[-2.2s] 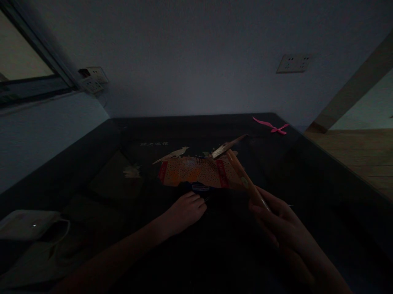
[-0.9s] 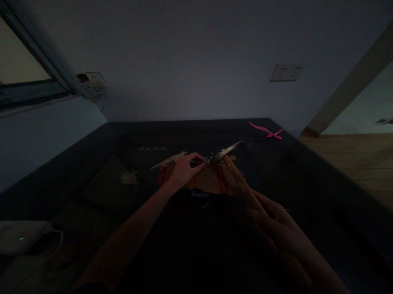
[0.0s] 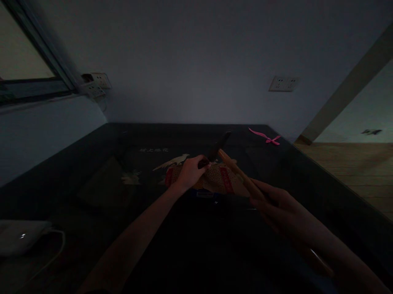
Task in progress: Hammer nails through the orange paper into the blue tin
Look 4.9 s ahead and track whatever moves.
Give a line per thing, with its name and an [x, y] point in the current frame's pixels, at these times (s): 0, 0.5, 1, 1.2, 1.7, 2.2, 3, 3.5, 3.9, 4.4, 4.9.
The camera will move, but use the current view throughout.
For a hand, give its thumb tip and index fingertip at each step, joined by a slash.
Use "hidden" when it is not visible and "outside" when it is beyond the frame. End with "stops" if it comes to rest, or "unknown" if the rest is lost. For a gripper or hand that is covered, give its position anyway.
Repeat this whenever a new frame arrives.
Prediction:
hammer with wooden handle: [248, 183] [250, 180] [247, 184] [250, 180] [247, 183] [245, 184] [247, 180] [246, 179] [250, 182] [253, 190] [251, 191]
right hand: [250, 202]/[240, 180] [251, 200]/[242, 179] [249, 202]/[240, 181] [251, 200]/[242, 178] [251, 203]/[240, 181] [250, 202]/[239, 182] [248, 199]/[237, 180] [248, 198]/[238, 179] [251, 200]/[244, 183] [254, 205]/[246, 189] [252, 204]/[244, 189]

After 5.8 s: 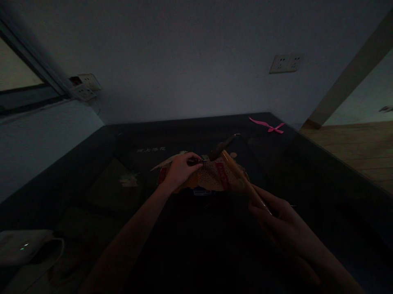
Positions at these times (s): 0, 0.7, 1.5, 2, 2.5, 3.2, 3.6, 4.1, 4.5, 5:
hammer with wooden handle: [247, 187] [241, 180] [234, 184] [237, 185] [237, 183] [238, 178] [234, 181] [235, 179] [240, 176] [238, 182]
right hand: [250, 204]/[241, 184] [243, 202]/[233, 177] [232, 203]/[226, 183] [236, 199]/[229, 181] [235, 199]/[229, 182] [238, 198]/[229, 177] [236, 199]/[224, 177] [235, 200]/[226, 178] [239, 199]/[234, 176] [239, 201]/[231, 180]

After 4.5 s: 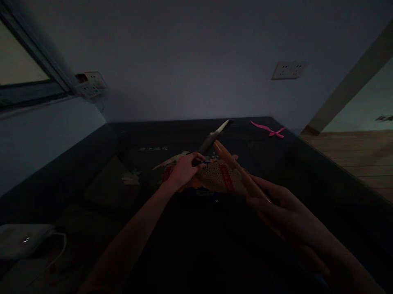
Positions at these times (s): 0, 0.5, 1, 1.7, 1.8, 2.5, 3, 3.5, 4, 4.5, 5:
hammer with wooden handle: [245, 176] [243, 182] [245, 181] [242, 182] [242, 183] [244, 179] [244, 179] [243, 177] [243, 178] [266, 181] [269, 183]
left hand: [204, 166]/[204, 162] [205, 163]/[205, 162] [205, 164]/[206, 163] [205, 165]/[207, 163] [205, 166]/[206, 164] [206, 166]/[207, 164] [206, 165]/[208, 164] [205, 166]/[207, 165] [205, 166]/[207, 165] [205, 161]/[206, 156] [219, 224]/[220, 220]
right hand: [245, 197]/[239, 176] [245, 200]/[235, 180] [244, 199]/[237, 179] [242, 200]/[235, 181] [242, 201]/[235, 182] [255, 202]/[235, 180] [252, 201]/[234, 177] [252, 198]/[232, 177] [253, 199]/[232, 176] [265, 199]/[259, 179] [270, 202]/[262, 182]

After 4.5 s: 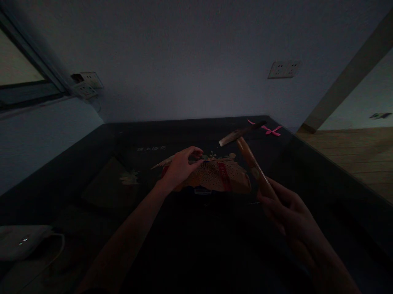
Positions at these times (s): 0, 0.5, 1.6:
left hand: [201, 160]/[202, 154] [216, 220]/[217, 217] [205, 158]/[204, 157]

